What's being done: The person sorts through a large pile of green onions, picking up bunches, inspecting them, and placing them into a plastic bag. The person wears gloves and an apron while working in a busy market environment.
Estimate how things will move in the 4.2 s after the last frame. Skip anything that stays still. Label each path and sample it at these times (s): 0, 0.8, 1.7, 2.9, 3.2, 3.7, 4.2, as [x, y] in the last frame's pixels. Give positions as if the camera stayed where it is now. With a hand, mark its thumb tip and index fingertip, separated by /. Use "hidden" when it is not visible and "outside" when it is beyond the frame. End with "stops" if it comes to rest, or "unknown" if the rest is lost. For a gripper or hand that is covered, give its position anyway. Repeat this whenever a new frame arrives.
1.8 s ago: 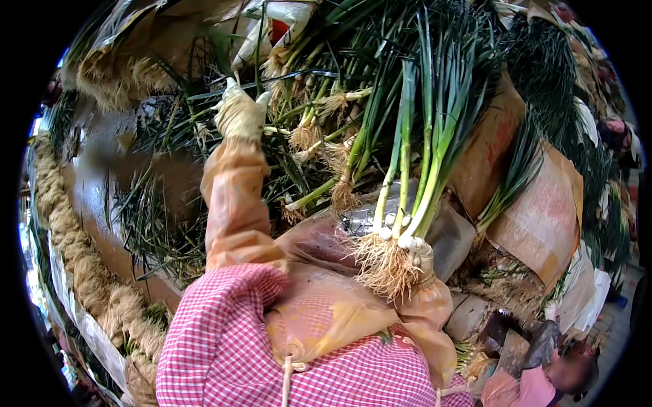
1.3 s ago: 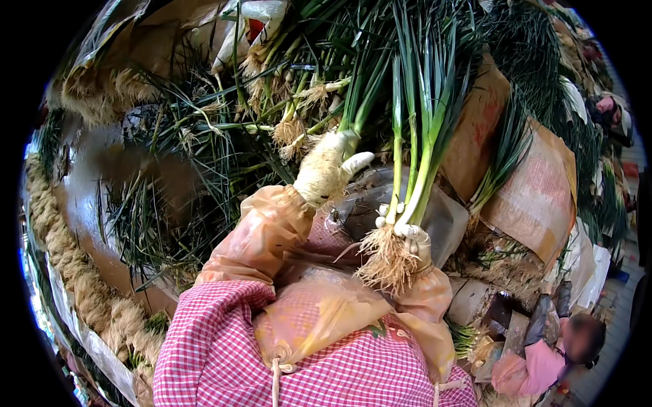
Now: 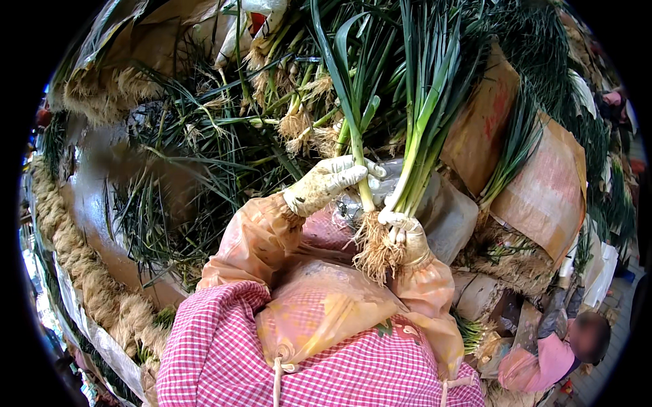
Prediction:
large bunch of green onions: [420, 153] [427, 154] [418, 152] [422, 158] [422, 160] [416, 165] [420, 167]
short green onion: hidden [361, 104] [383, 107] [387, 143] [390, 150] [385, 154] [385, 157]
left hand: [365, 169]/[379, 173] [359, 148]/[356, 140] [389, 138]/[369, 127] [383, 196]/[384, 194] [384, 200]/[381, 201] [368, 211]/[370, 214] [360, 244]/[371, 232]
right hand: [389, 215]/[386, 206] [397, 216]/[393, 194] [375, 219]/[371, 212] [391, 218]/[382, 214] [384, 219]/[376, 219] [389, 222]/[377, 215] [392, 223]/[384, 220]

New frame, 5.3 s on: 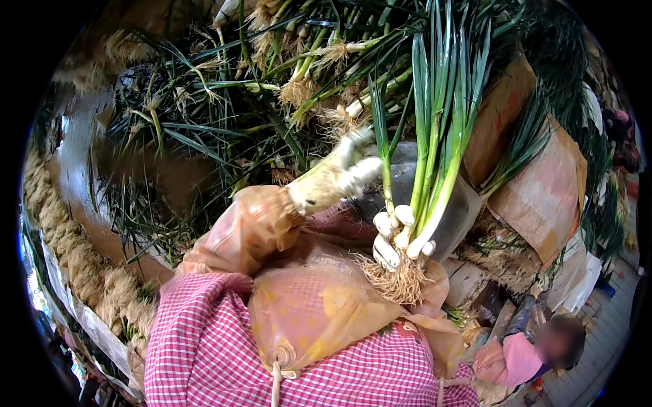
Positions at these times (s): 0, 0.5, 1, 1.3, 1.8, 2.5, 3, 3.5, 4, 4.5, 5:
large bunch of green onions: [436, 168] [440, 164] [493, 168] [449, 147] [442, 160] [443, 159] [440, 149] [459, 147] [445, 135] [440, 134] [440, 146]
short green onion: [385, 153] [196, 103] hidden hidden hidden hidden hidden hidden hidden hidden hidden
thick green onion: [392, 85] [392, 85] [407, 60] [422, 92] [424, 116] [428, 120] hidden hidden hidden hidden hidden
thin green onion: hidden hidden hidden hidden hidden hidden [384, 88] [304, 32] hidden hidden hidden
slender green onion: hidden hidden hidden hidden hidden hidden hidden hidden hidden [382, 105] [405, 112]
left hand: [382, 180]/[384, 160] [248, 109]/[251, 103] [368, 91]/[368, 90] [371, 160]/[370, 154] [405, 142]/[385, 144] [350, 155]/[358, 122] [387, 138]/[391, 148] [296, 103]/[295, 106] [327, 120]/[333, 118] [370, 133]/[384, 142] [380, 141]/[382, 139]
right hand: [430, 253]/[408, 217] [400, 246]/[396, 214] [436, 272]/[441, 230] [400, 216]/[392, 186] [389, 211]/[381, 206] [395, 208]/[386, 202] [405, 225]/[390, 221] [429, 230]/[408, 185] [416, 229]/[397, 194] [387, 217]/[376, 190] [387, 213]/[374, 205]

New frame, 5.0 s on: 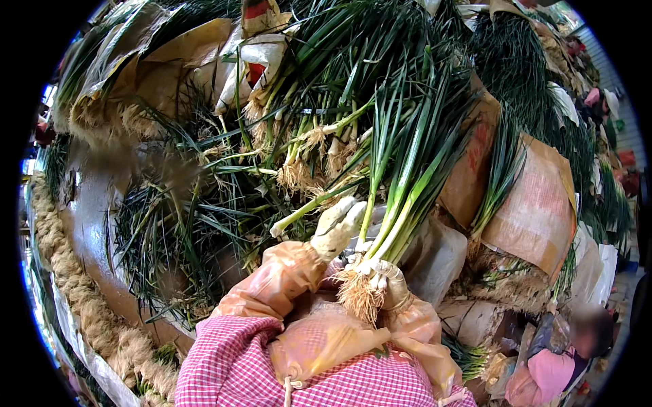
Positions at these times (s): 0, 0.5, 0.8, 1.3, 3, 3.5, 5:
large bunch of green onions: [410, 198] [415, 199] [410, 201] [410, 203] [418, 191] [430, 197] [419, 198]
long green onion: hidden hidden hidden hidden [353, 122] [352, 124] [398, 169]
left hand: [359, 206]/[361, 204] [354, 213]/[358, 208] [360, 210]/[364, 215] [369, 227]/[366, 222] [210, 147]/[196, 144] [359, 173]/[356, 168] [319, 165]/[315, 155]
right hand: [375, 264]/[363, 260] [373, 258]/[363, 246] [376, 259]/[366, 245] [376, 260]/[363, 251] [393, 261]/[381, 236] [402, 260]/[395, 234] [393, 264]/[376, 254]

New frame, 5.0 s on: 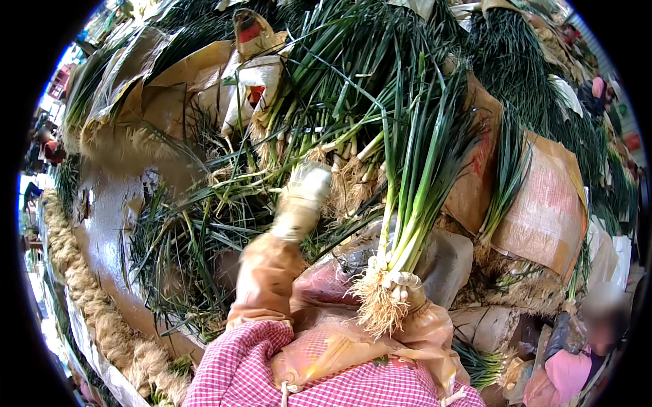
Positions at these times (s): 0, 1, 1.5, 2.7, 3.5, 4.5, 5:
large bunch of green onions: [418, 209] [422, 224] [426, 228] [427, 272] [411, 274] [493, 182] [501, 183]
long green onion: hidden [396, 178] [402, 191] hidden hidden hidden hidden
left hand: [318, 183]/[314, 175] [353, 233]/[353, 216] [393, 261]/[399, 255] [250, 179]/[244, 165] [362, 218]/[367, 216] [284, 177]/[279, 160] [367, 143]/[361, 147]
right hand: [395, 276]/[378, 266] [390, 269]/[378, 266] [394, 279]/[385, 279] [418, 381]/[414, 363] [424, 383]/[425, 367] [469, 229]/[469, 229] [495, 226]/[506, 220]

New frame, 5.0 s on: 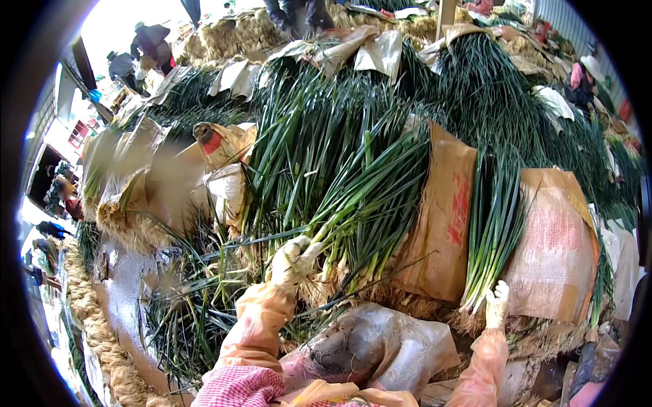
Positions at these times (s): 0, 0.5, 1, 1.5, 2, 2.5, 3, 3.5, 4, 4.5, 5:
small bunch of green onions: [341, 209] [310, 238] [301, 280] [317, 262] [349, 271] [351, 292] [342, 276] [350, 278] [370, 262] [347, 264] [341, 267]
thin green onion: hidden hidden hidden hidden hidden hidden hidden [199, 236] [218, 243] hidden hidden
left hand: [318, 246]/[316, 249] [314, 306]/[316, 306] [291, 335]/[292, 331] [331, 330]/[337, 324] [327, 348]/[327, 343] [286, 249]/[291, 248] [310, 282]/[313, 284] [220, 257]/[202, 250] [323, 271]/[325, 275] [257, 273]/[248, 265] [314, 312]/[309, 312]
right hand: [488, 292]/[500, 282] [314, 333]/[324, 323] [323, 335]/[332, 332] [341, 329]/[332, 327] [337, 326]/[330, 329] [347, 355]/[344, 355] [337, 342]/[333, 336] [341, 339]/[334, 334] [349, 321]/[345, 315] [331, 327]/[328, 319] [331, 324]/[337, 315]

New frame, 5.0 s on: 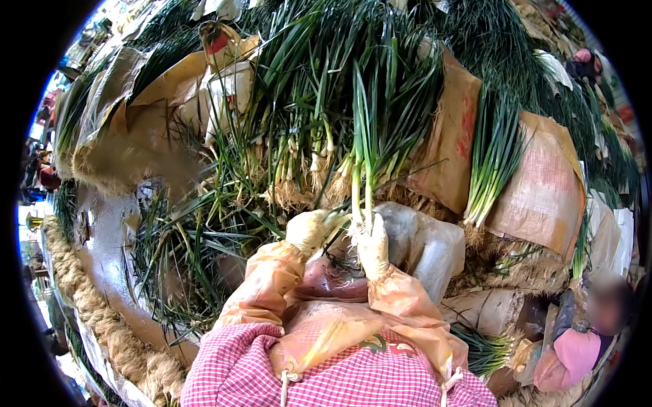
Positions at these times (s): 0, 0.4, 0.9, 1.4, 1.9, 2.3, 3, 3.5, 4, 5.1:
small bunch of green onions: [364, 163] [364, 164] [373, 168] [374, 164] [376, 168] [377, 164] [381, 155] [385, 151] [381, 161] [373, 166]
left hand: [334, 213]/[324, 216] [358, 193]/[349, 198] [367, 246]/[365, 235] [336, 144]/[319, 146] [342, 154]/[343, 157] [278, 168]/[263, 166] [262, 138]/[234, 123] [332, 143]/[320, 125] [290, 242]/[290, 224] [336, 205]/[336, 210]
right hand: [354, 225]/[358, 216] [346, 226]/[359, 218] [373, 216]/[350, 215] [349, 227]/[348, 223] [353, 224]/[358, 222] [357, 220]/[356, 217] [362, 224]/[360, 221] [369, 222]/[369, 218] [366, 220]/[363, 217] [355, 227]/[359, 219]

